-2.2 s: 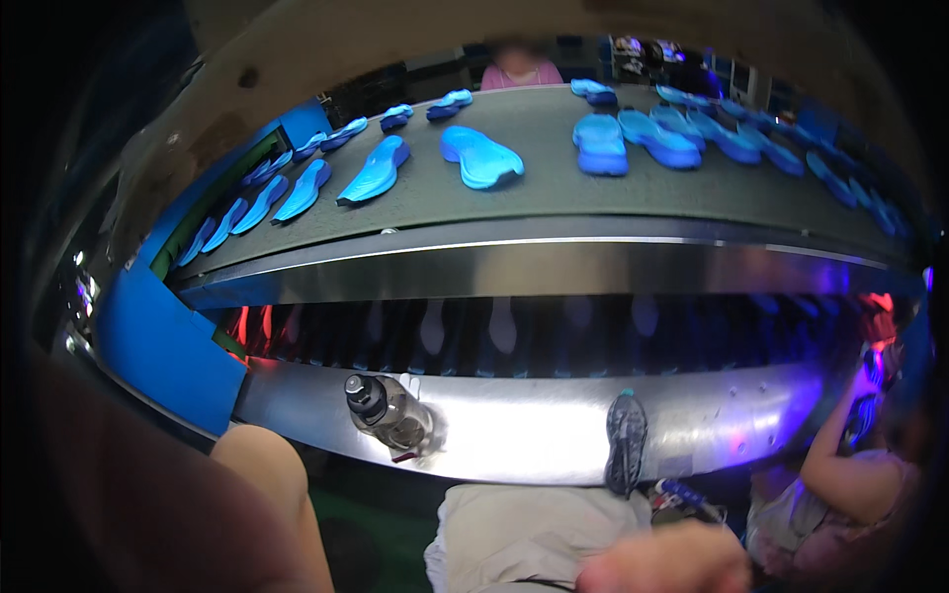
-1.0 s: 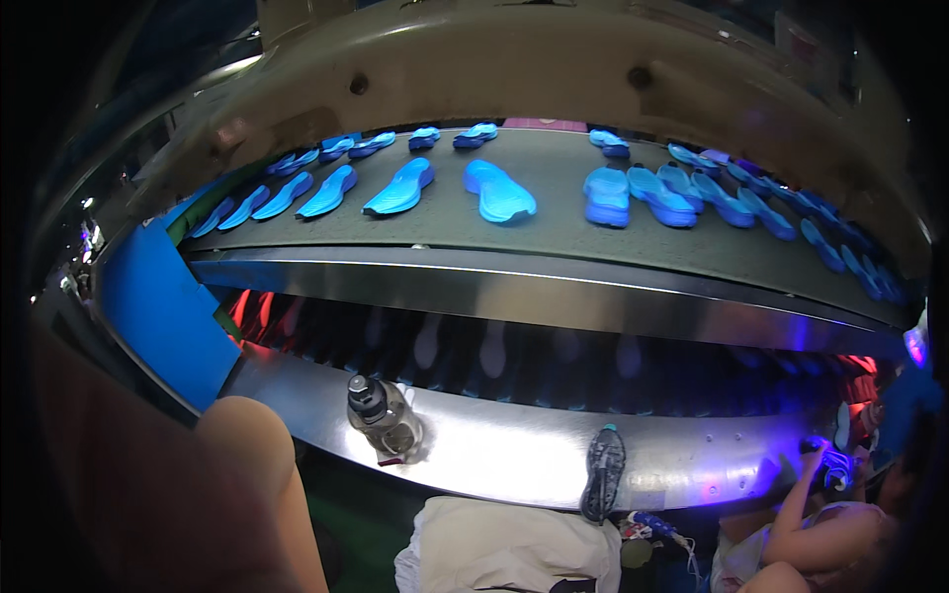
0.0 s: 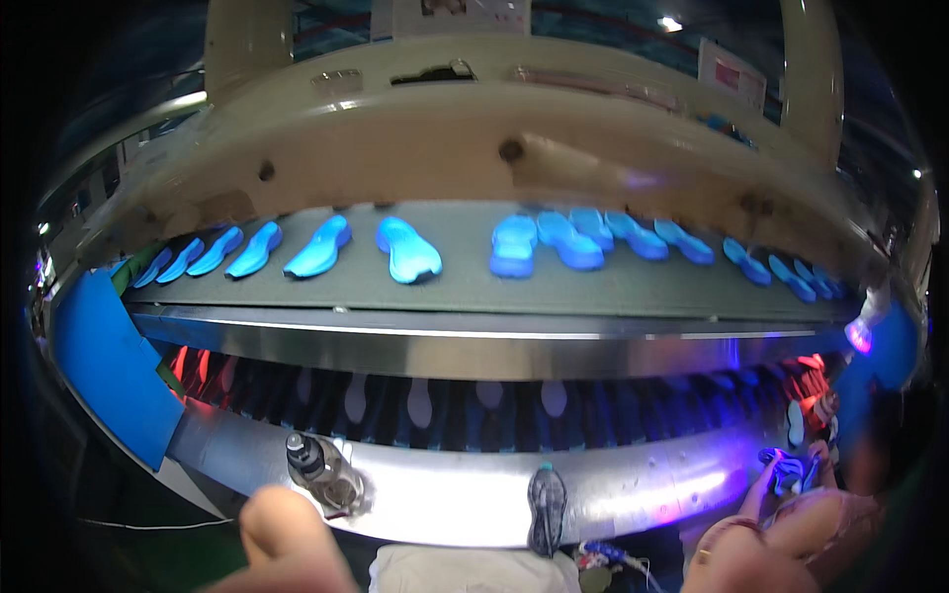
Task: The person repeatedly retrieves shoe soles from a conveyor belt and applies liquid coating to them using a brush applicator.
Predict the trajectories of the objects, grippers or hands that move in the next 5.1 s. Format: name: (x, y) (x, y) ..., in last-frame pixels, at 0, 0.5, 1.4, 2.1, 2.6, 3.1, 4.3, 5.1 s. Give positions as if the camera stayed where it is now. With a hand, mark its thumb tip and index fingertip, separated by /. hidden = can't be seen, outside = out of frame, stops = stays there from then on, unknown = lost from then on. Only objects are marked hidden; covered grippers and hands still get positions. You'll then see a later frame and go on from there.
blue shoe sole: (513, 245) (513, 245) (463, 280) (429, 552) (443, 534) (499, 529) (469, 517) (433, 480)
blue shoe sole: (569, 240) (540, 261) (600, 266) stops
black brush applicator with tube: hidden hidden hidden hidden (562, 501) (544, 505) (525, 545) (536, 558)
right hand: (691, 522)/(707, 494) (557, 270)/(547, 242) (575, 443)/(574, 429) (562, 553)/(538, 558) (555, 496)/(549, 496) (544, 507)/(540, 496) (512, 547)/(505, 537) (525, 561)/(519, 548)

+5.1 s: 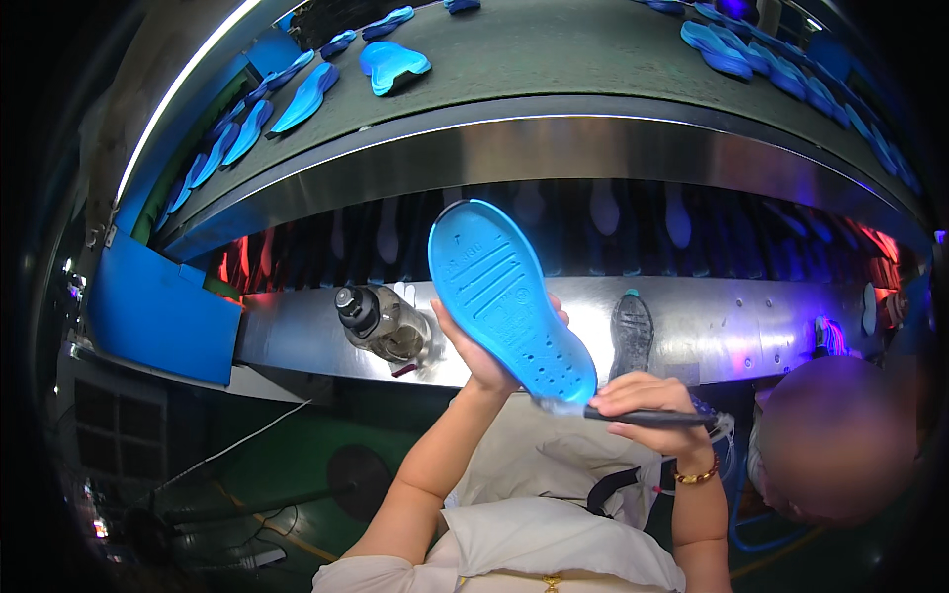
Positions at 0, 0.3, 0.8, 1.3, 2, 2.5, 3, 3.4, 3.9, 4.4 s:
blue shoe sole: (507, 307) (591, 285) (610, 382) (580, 370) (527, 339) (513, 320) (548, 295) (560, 277) (602, 378) (571, 366)
black brush applicator with tube: (630, 415) (629, 398) (660, 420) (675, 397) (604, 451) (619, 406) (610, 422) (620, 419) (631, 450) (676, 411)
left hand: (430, 304)/(533, 277) (515, 325)/(577, 306) (588, 358)/(604, 374) (537, 334)/(568, 353) (477, 307)/(551, 300) (447, 293)/(540, 277) (508, 320)/(552, 298) (501, 300)/(558, 278) (581, 342)/(607, 355) (555, 344)/(569, 347)
right hand: (617, 417)/(613, 399) (621, 405)/(615, 387) (644, 436)/(633, 419) (655, 425)/(649, 406) (587, 436)/(584, 428) (610, 419)/(607, 401) (602, 422)/(598, 404) (614, 415)/(611, 396) (619, 452)/(605, 439) (651, 425)/(643, 405)

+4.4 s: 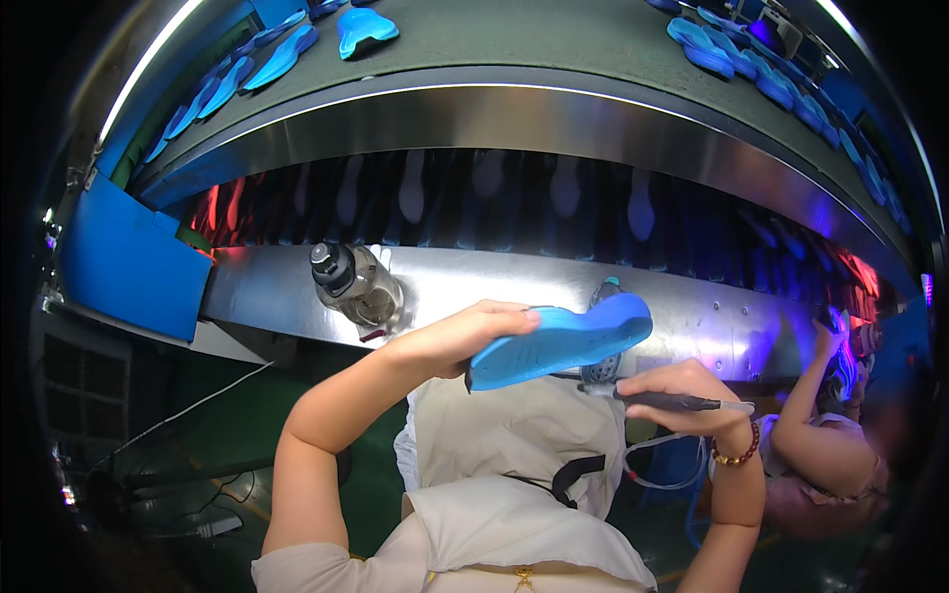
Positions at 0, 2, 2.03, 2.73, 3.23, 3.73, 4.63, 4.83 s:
blue shoe sole: (560, 342) (537, 294) (534, 295) outside stops
blue shoe sole: (700, 47) (700, 47) (700, 47) (704, 29) (700, 57) (518, 250) (513, 320) (547, 342)
black brush applicator with tube: (660, 399) (644, 340) (657, 343) (676, 363) (670, 391) (670, 357) (598, 395) (598, 333)
left hand: (545, 319)/(555, 324) (483, 286)/(525, 287) (479, 287)/(523, 287) (705, 49)/(662, 21) (679, 62)/(660, 33) (437, 280)/(512, 278) (460, 290)/(536, 299) (481, 297)/(564, 306)
right hand: (634, 411)/(627, 390) (682, 343)/(648, 330) (700, 346)/(669, 330) (680, 369)/(683, 352) (673, 378)/(677, 365) (667, 353)/(666, 341) (578, 390)/(572, 374) (582, 347)/(577, 325)

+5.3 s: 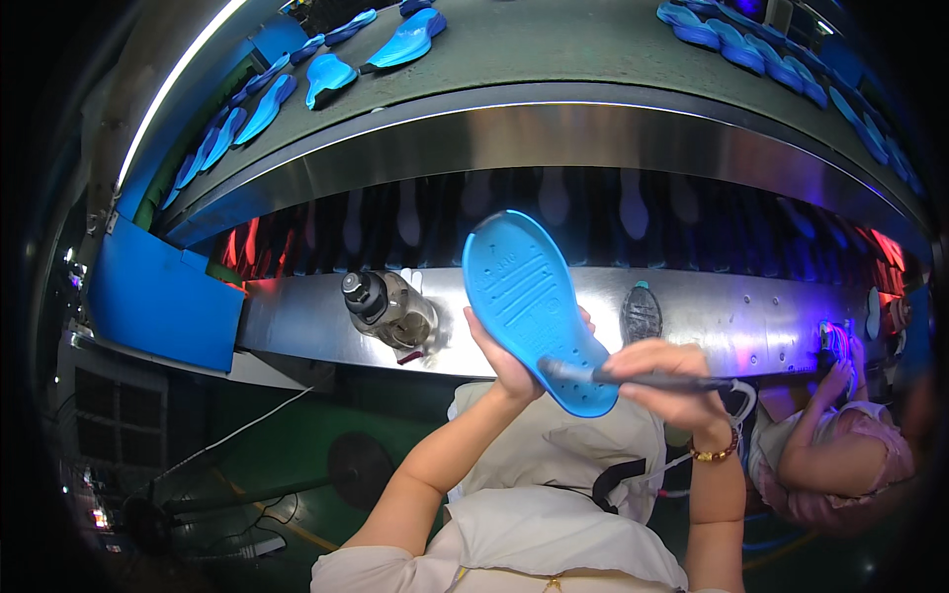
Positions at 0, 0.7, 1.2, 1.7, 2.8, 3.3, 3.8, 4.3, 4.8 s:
blue shoe sole: (537, 311) (579, 270) (612, 369) (577, 359) (515, 317) (562, 298) (568, 271) (584, 270) (591, 377)
black brush applicator with tube: (635, 378) (629, 397) (652, 419) (664, 381) (637, 405) (616, 399) (640, 360) (609, 434) (648, 431)
left hand: (460, 307)/(565, 291) (506, 311)/(568, 295) (582, 349)/(604, 358) (531, 319)/(564, 340) (445, 282)/(531, 263) (499, 308)/(551, 285) (499, 297)/(563, 277) (508, 290)/(562, 275) (586, 335)/(600, 355)
right hand: (623, 402)/(617, 381) (622, 407)/(614, 384) (646, 429)/(631, 415) (652, 404)/(644, 384) (614, 414)/(607, 396) (609, 413)/(606, 390) (631, 379)/(626, 356) (611, 439)/(601, 414) (638, 432)/(620, 419)

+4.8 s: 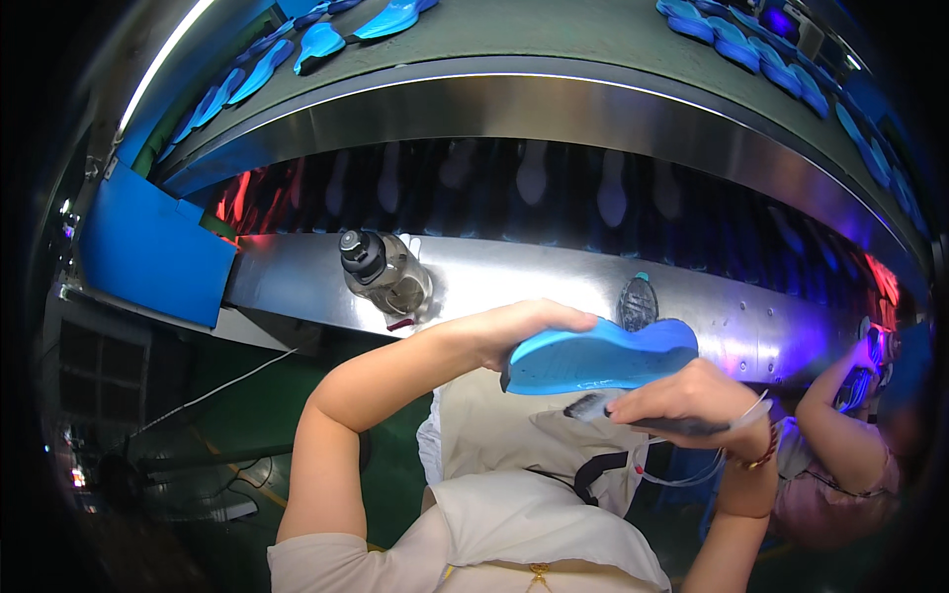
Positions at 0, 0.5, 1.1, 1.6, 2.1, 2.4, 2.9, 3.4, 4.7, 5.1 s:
blue shoe sole: (599, 357) (610, 318) (562, 34) outside stops
blue shoe sole: (685, 19) (685, 19) (685, 19) (672, 5) (666, 7) (651, 12) (576, 155) (573, 338) (539, 275) (549, 258)
black brush applicator with tube: (649, 418) (677, 338) (680, 363) (707, 394) (695, 390) (698, 399) (708, 352) (639, 302) (642, 401) (644, 371)
left hand: (596, 315)/(603, 338) (566, 288)/(605, 306) (472, 50)/(551, 37) (700, 50)/(679, 11) (691, 57)/(680, 15) (688, 63)/(679, 46) (510, 237)/(547, 207) (520, 298)/(598, 314) (463, 250)/(574, 250) (478, 249)/(579, 244)
right hand: (639, 418)/(623, 403) (676, 344)/(666, 325) (691, 366)/(680, 351) (692, 380)/(688, 369) (691, 368)/(686, 361) (690, 383)/(689, 369) (704, 342)/(703, 330) (628, 303)/(627, 291) (626, 412)/(623, 394) (641, 378)/(637, 362)

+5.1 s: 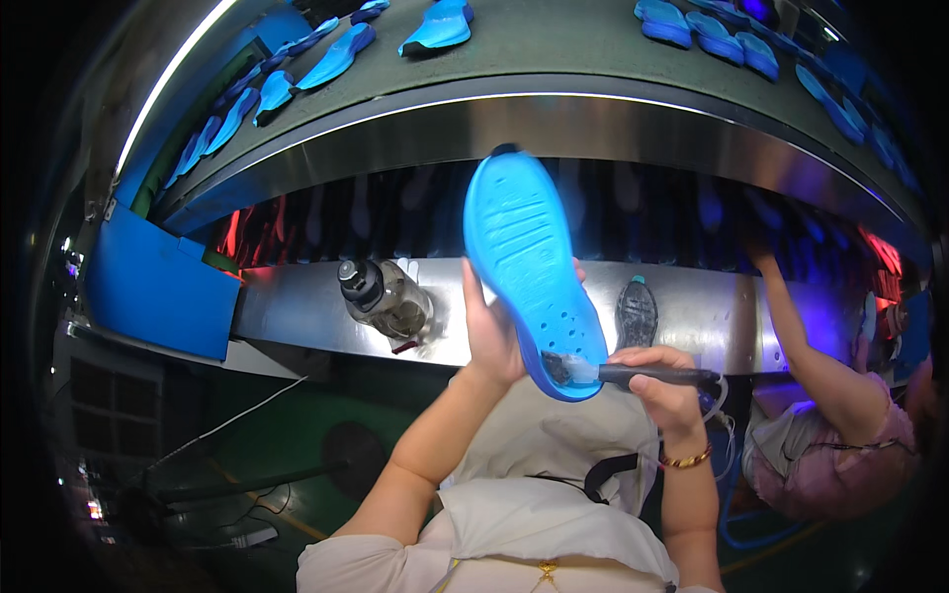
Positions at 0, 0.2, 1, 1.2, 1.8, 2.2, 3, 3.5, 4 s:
blue shoe sole: (531, 273) (590, 274) (569, 359) (564, 346) (536, 324) (523, 315) (546, 264) (573, 271) (580, 376)
black brush applicator with tube: (630, 374) (627, 386) (645, 402) (651, 376) (622, 440) (644, 394) (603, 416) (600, 458) (638, 435)
left hand: (462, 272)/(558, 257) (527, 299)/(576, 287) (547, 337)/(569, 346) (519, 314)/(553, 329) (475, 284)/(553, 280) (449, 274)/(537, 262) (498, 295)/(545, 276) (515, 271)/(571, 272) (575, 342)/(588, 354)
right hand: (629, 381)/(623, 365) (618, 391)/(611, 372) (637, 416)/(624, 401) (644, 393)/(637, 375) (600, 438)/(594, 426) (619, 408)/(614, 389) (595, 422)/(592, 399) (595, 454)/(587, 436) (637, 434)/(617, 423)

